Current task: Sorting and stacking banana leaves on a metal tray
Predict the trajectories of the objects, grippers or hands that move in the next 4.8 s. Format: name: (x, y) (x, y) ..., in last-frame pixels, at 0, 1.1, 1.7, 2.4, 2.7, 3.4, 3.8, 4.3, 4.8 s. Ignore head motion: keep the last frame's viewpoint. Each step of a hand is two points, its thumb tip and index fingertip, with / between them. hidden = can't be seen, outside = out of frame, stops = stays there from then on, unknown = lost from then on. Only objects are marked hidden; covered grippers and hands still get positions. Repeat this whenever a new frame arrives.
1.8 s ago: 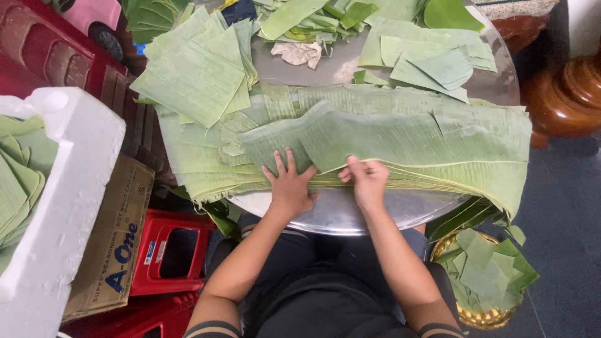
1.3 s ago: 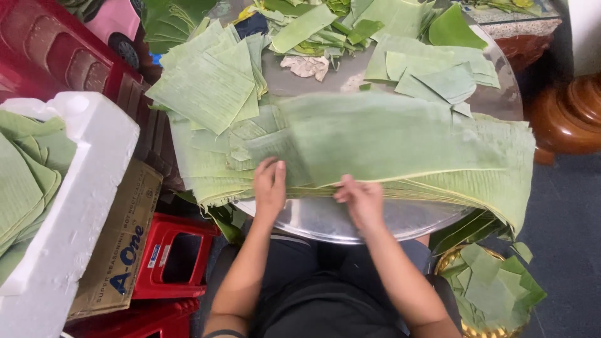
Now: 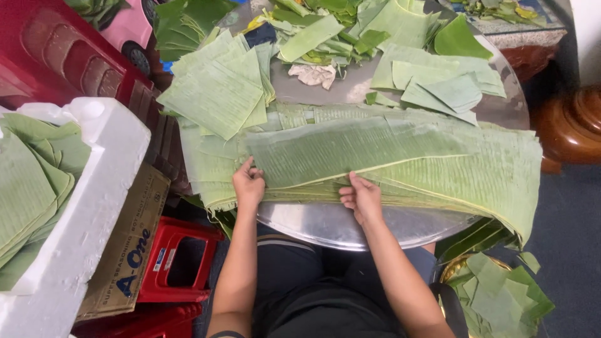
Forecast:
long dark green banana leaf with tapered tip: (352, 150) (353, 153) (384, 167) (400, 174) (403, 187) (396, 195) (386, 231) (378, 164) (393, 201)
small square banana leaf piece: hidden hidden (280, 146) (287, 153) (288, 157) (292, 162) (298, 160) (288, 159) (293, 126)
left hand: (260, 172)/(252, 158) (312, 193)/(314, 181) (320, 161)/(324, 150) (309, 163)/(316, 137) (307, 158)/(316, 133) (319, 165)/(321, 141) (320, 169)/(324, 144) (289, 146)/(263, 145) (276, 132)/(280, 122)
right hand: (350, 173)/(347, 179) (344, 179)/(345, 184) (349, 177)/(348, 180) (361, 187)/(361, 193) (360, 204)/(359, 209) (370, 215)/(365, 225) (393, 276)/(395, 275) (371, 196)/(371, 197) (370, 237)/(369, 237)

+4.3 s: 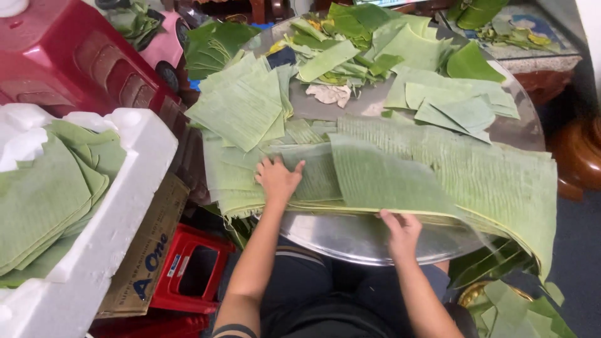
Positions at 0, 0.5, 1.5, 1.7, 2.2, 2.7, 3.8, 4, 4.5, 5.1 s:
long dark green banana leaf with tapered tip: (390, 180) (405, 217) (422, 229) (406, 217) (370, 164) (377, 168) (423, 262) (410, 310) (426, 249) (343, 192)
small square banana leaf piece: (302, 172) (311, 139) (460, 122) stops
left hand: (304, 159)/(279, 158) (293, 145)/(297, 137) (408, 176)/(399, 155) (342, 194)/(336, 179) (321, 172)/(302, 130) (374, 181)/(382, 169) (355, 183)/(362, 164) (356, 182)/(362, 163) (391, 246)/(368, 191) (319, 195)/(301, 169)
right hand: (382, 211)/(382, 212) (381, 252)/(380, 253) (409, 243)/(401, 251) (415, 239)/(420, 255) (386, 182)/(400, 172) (400, 173)/(406, 170) (412, 280)/(396, 285) (408, 318)/(395, 325) (403, 262)/(400, 269) (339, 227)/(335, 240)

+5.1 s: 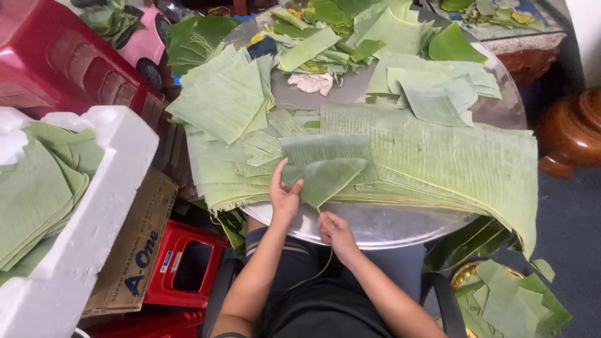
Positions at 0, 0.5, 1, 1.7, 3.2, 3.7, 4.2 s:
long dark green banana leaf with tapered tip: (324, 178) (301, 180) (298, 174) (356, 143) (407, 99) stops
rectangular dark banana leaf piece: (329, 150) (329, 150) (329, 150) (329, 150) (326, 161) (313, 174) (373, 112)
left hand: (301, 182)/(283, 158) (275, 179)/(272, 166) (277, 170)/(274, 156) (286, 190)/(283, 174) (292, 188)/(270, 168) (304, 199)/(291, 180) (293, 194)/(283, 180)
right hand: (323, 213)/(319, 225) (557, 236)/(552, 233) (575, 327)/(590, 324) (384, 148)/(388, 142) (377, 174)/(381, 167) (326, 196)/(321, 192) (434, 106)/(427, 99)

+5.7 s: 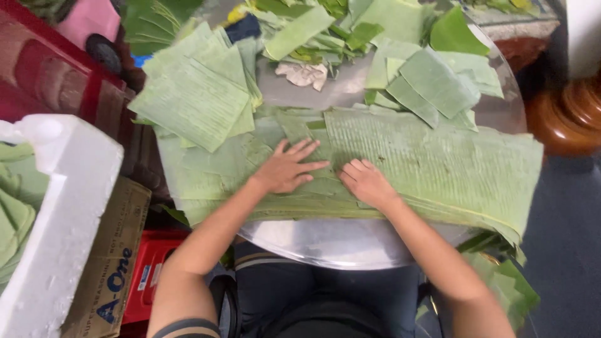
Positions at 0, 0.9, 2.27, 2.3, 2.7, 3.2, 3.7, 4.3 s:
large pale ribbed banana leaf: (432, 167) (436, 196) (442, 159) (443, 161) (452, 172) (412, 190) (401, 182) (390, 172)
bunch of small leaf scraps: (277, 150) (286, 146) (296, 33) (292, 40) stops
left hand: (314, 178)/(330, 164) (315, 173)/(317, 162) (359, 48)/(353, 23) (361, 54)/(352, 34) (350, 161)/(329, 112) (274, 157)/(259, 133) (255, 169)/(269, 147) (335, 219)/(342, 190)
right hand: (340, 178)/(344, 177) (355, 240)/(352, 234) (371, 204)/(364, 202) (372, 205)/(365, 202) (352, 210)/(340, 206) (330, 244)/(333, 236) (428, 201)/(435, 199) (422, 197)/(429, 195)

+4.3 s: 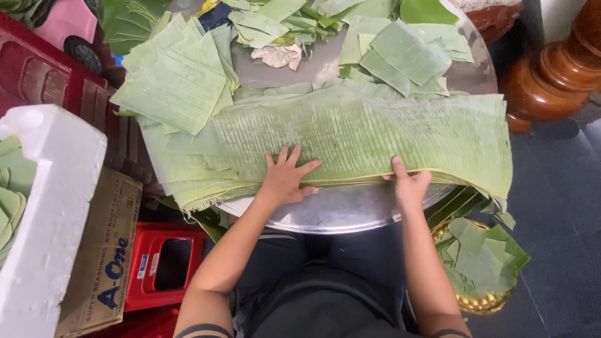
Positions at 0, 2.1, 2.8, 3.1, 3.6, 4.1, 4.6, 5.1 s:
large pale ribbed banana leaf: (362, 139) (454, 251) (355, 142) (363, 133) (364, 131) (419, 136) (437, 139) hidden
pale square banana leaf piece: hidden hidden hidden hidden hidden (276, 125) (288, 139) (281, 136)
left hand: (315, 190)/(321, 163) (313, 139)/(312, 119) (253, 147)/(233, 118) (252, 136)/(237, 115) (330, 188)/(335, 164) (336, 185)/(333, 164) (329, 129)/(322, 109) (328, 127)/(327, 106)
right hand: (398, 163)/(405, 162) (593, 235)/outside (361, 170)/(363, 167) (388, 157)/(391, 160) (381, 164)/(385, 165) (371, 166)/(376, 167) (404, 170)/(407, 173) unknown

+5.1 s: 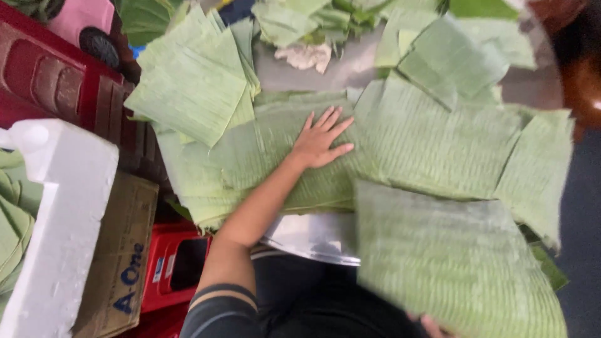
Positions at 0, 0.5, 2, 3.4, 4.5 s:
large pale ribbed banana leaf: hidden hidden (329, 154) (325, 159) (412, 171)
pale square banana leaf piece: (300, 150) (313, 155) hidden hidden (307, 152)
left hand: (355, 146)/(354, 119) (348, 151)/(354, 126) (273, 169)/(274, 141) (257, 169)/(245, 155) (310, 170)/(293, 153)

